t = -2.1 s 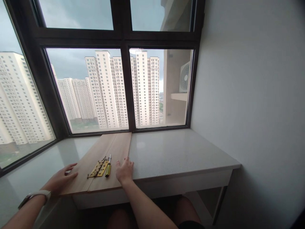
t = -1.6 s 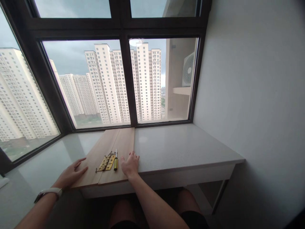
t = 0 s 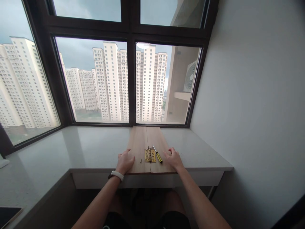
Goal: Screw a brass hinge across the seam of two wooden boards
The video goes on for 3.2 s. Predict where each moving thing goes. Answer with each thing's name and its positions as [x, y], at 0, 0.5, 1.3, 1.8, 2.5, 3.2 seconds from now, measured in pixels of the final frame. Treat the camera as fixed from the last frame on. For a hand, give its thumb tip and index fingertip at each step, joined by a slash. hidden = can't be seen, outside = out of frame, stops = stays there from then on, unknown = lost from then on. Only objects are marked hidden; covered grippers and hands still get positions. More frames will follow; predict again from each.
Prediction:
left hand: [133, 155]/[131, 150] [136, 175]/[136, 176] [141, 166]/[138, 163] [142, 168]/[138, 164] [144, 163]/[141, 160] [146, 162]/[144, 163]
right hand: [166, 152]/[169, 151] [171, 173]/[169, 172] [166, 167]/[168, 163] [168, 169]/[169, 164] [169, 163]/[171, 161] [169, 162]/[168, 162]

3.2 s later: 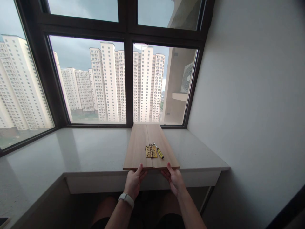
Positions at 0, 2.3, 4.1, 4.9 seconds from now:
left hand: [143, 164]/[142, 165] [148, 151]/[146, 149] [143, 160]/[146, 154] [144, 149]/[145, 150]
right hand: [167, 163]/[166, 163] [152, 156]/[152, 156] [151, 157]/[151, 156] [151, 164]/[148, 151]

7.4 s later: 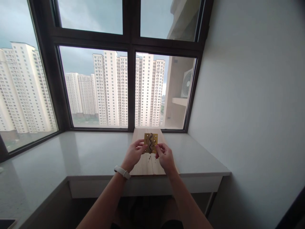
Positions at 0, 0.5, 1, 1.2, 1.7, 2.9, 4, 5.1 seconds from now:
brass hinge: [151, 143] [151, 145] [150, 147] [150, 148] [151, 146] [150, 147] [151, 146] [153, 149]
left hand: [149, 145]/[147, 141] [148, 148]/[148, 147] [148, 149]/[147, 149] [147, 151]/[146, 150] [149, 150]/[148, 149] [147, 150]/[146, 149] [145, 149]/[145, 149] [144, 152]/[149, 148]
right hand: [156, 145]/[156, 147] [157, 147]/[156, 148] [154, 149]/[153, 151] [155, 150]/[154, 151] [154, 149]/[154, 151] [154, 149]/[154, 150] [156, 149]/[156, 150] [160, 151]/[157, 147]

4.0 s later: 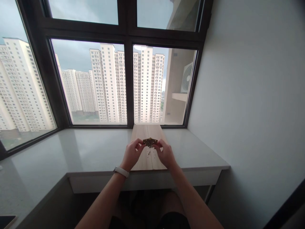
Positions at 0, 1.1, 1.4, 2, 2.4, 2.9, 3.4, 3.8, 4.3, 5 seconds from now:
brass hinge: [150, 142] [152, 145] [152, 148] [150, 149] [151, 164] [151, 159] [151, 154] stops
yellow and black screwdriver: [156, 152] [156, 152] [156, 152] [156, 152] [156, 152] [156, 152] [156, 152] [156, 152] [154, 146] [153, 143]
left hand: [144, 145]/[143, 145] [142, 148]/[147, 144] [147, 150]/[150, 145] [146, 151]/[145, 151] [148, 163]/[145, 161] [148, 159]/[146, 156] [148, 154]/[146, 151] [149, 155]/[148, 154] stops
right hand: [155, 145]/[155, 146] [159, 147]/[155, 142] [155, 150]/[153, 144] [155, 151]/[154, 150] [156, 162]/[156, 161] [156, 158]/[157, 156] [156, 153]/[155, 153] [155, 155]/[155, 154] [157, 148]/[154, 148] [152, 144]/[153, 146]

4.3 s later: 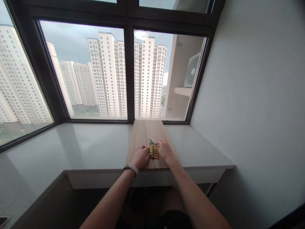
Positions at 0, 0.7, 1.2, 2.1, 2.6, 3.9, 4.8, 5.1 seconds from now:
yellow and black screwdriver: [158, 145] [156, 142] [160, 144] [162, 144] [162, 143] [165, 144] stops
right hand: [159, 145]/[156, 145] [154, 141]/[155, 142] [159, 148]/[161, 146] [162, 151]/[159, 149] [164, 145]/[161, 146] [155, 154]/[155, 151] [154, 156]/[154, 151] [155, 156]/[156, 148]

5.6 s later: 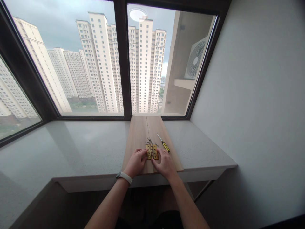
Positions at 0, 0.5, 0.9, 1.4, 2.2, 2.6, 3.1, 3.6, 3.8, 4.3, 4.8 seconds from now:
left hand: [146, 157]/[149, 150] [146, 157]/[150, 150] [146, 157]/[150, 150] [146, 157]/[150, 149] [148, 160]/[151, 151] [142, 145]/[147, 142] [143, 143]/[144, 145] [142, 143]/[143, 144] [144, 140]/[145, 141] [148, 144]/[149, 143] [148, 145]/[151, 145]

